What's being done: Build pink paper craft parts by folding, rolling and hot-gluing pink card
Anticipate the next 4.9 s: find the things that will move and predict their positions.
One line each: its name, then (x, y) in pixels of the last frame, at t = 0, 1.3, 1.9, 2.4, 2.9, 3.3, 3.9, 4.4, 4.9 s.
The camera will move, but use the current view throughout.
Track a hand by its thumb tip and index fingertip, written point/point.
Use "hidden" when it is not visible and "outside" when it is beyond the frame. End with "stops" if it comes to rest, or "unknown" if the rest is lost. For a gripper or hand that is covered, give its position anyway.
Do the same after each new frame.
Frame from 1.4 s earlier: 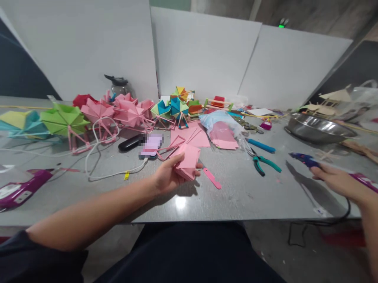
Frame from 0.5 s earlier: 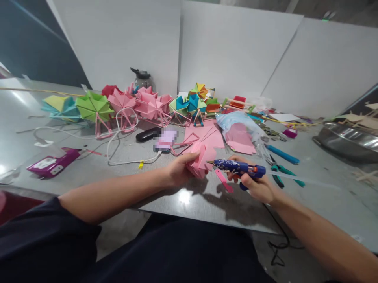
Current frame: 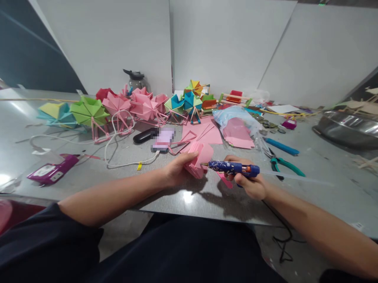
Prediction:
pink folded paper wheel: (199, 160) (197, 160) (198, 161) (198, 161) (195, 156) (192, 152) (195, 155) (192, 153) (192, 152)
blue hot glue gun: (234, 168) (235, 168) (236, 167) (240, 162) (236, 161) (230, 174) (225, 173) (228, 172) (230, 170)
left hand: (198, 151)/(205, 157) (196, 151)/(204, 152) (197, 152)/(206, 153) (196, 154)/(208, 154) (192, 149)/(204, 150) (188, 145)/(199, 147) (191, 149)/(200, 150) (185, 146)/(193, 147) (185, 145)/(194, 146)
right hand: (235, 177)/(229, 183) (235, 177)/(225, 181) (234, 175)/(235, 181) (233, 168)/(237, 176) (231, 170)/(229, 171) (228, 186)/(222, 183) (219, 183)/(225, 188) (222, 181)/(230, 187) (228, 182)/(221, 182)

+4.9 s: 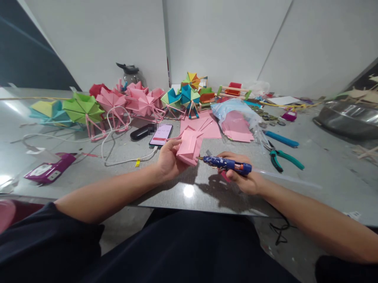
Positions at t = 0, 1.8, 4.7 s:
pink folded paper wheel: (190, 147) (193, 151) (196, 159)
blue hot glue gun: (228, 164) hidden (241, 160)
left hand: (182, 140)/(192, 141) (185, 144)/(197, 143) (190, 153)/(206, 148)

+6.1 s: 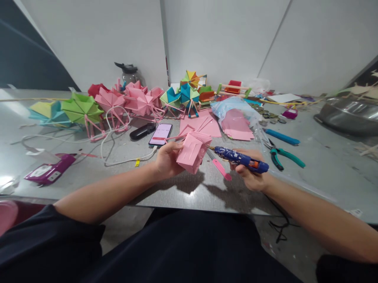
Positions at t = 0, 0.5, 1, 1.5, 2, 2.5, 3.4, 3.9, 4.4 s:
pink folded paper wheel: (193, 153) (193, 152) (193, 153) (192, 150) (189, 145) (192, 143) (177, 134) (188, 145) (210, 156)
blue hot glue gun: (241, 160) (240, 160) (239, 158) (229, 162) (239, 153) (318, 154) (319, 168) stops
left hand: (182, 147)/(201, 145) (182, 146)/(200, 145) (184, 144)/(200, 143) (186, 140)/(198, 141) (181, 136)/(197, 139) (188, 141)/(194, 136) (191, 141)/(170, 126) (201, 161)/(173, 137) (194, 170)/(189, 164)
right hand: (232, 167)/(236, 175) (233, 170)/(237, 179) (225, 166)/(233, 171) (227, 158)/(232, 162) (240, 148)/(239, 151) (303, 159)/(309, 157) (198, 170)/(184, 154) (201, 158)/(200, 161) (212, 172)/(207, 156)

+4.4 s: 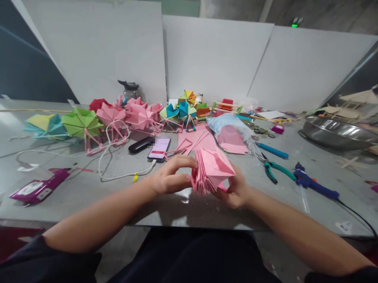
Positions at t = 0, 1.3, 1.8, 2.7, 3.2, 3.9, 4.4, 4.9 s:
pink folded paper wheel: (211, 171) (207, 187) (205, 195) (202, 176) (199, 171) (199, 168) (200, 171) (201, 175)
left hand: (195, 185)/(190, 180) (195, 177)/(200, 182) (203, 183)/(203, 187) (192, 170)/(197, 170) (196, 172)/(195, 174) (205, 186)/(207, 186) (212, 197)/(206, 194) (218, 203)/(208, 199)
right hand: (212, 187)/(208, 171) (238, 194)/(218, 183) (227, 208)/(211, 191) (201, 191)/(206, 168) (209, 176)/(208, 169) (214, 177)/(218, 179) (216, 176)/(218, 183) (214, 172)/(212, 174)

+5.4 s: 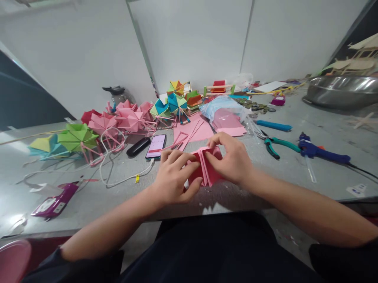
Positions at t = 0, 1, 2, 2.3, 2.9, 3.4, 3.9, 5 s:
pink folded paper wheel: (205, 167) (202, 167) (201, 183) (204, 193) (206, 200) (197, 176) (196, 169) (196, 153)
left hand: (198, 176)/(199, 168) (200, 175)/(201, 181) (200, 215)/(199, 208) (202, 227)/(196, 217) (202, 233)/(198, 222) (188, 176)/(198, 181) (185, 163)/(192, 165) (181, 159)/(185, 158)
right hand: (208, 151)/(211, 151) (204, 178)/(210, 184) (212, 231)/(195, 201) (216, 245)/(200, 209) (215, 251)/(201, 215) (213, 183)/(209, 189) (211, 169)/(202, 165) (208, 155)/(207, 155)

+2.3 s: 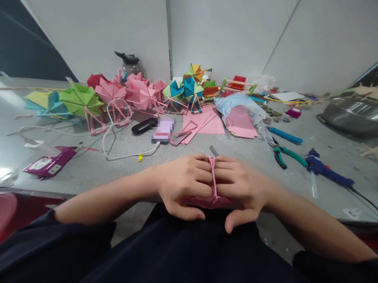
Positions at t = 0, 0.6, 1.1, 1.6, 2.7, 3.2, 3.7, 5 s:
pink folded paper wheel: (213, 186) (213, 192) (210, 167) (207, 160) (210, 145) (207, 150) (207, 149) (212, 148)
left hand: (206, 217)/(201, 206) (205, 222)/(201, 211) (202, 165)/(212, 172) (194, 152)/(201, 155) (193, 147)/(198, 147) (197, 150)/(202, 154) (198, 150)/(202, 153) (200, 157)/(199, 158)
right hand: (221, 236)/(205, 200) (219, 242)/(206, 206) (224, 178)/(220, 183) (224, 163)/(218, 157) (222, 149)/(221, 148) (218, 157)/(220, 160) (220, 153)/(221, 156) (224, 142)/(227, 145)

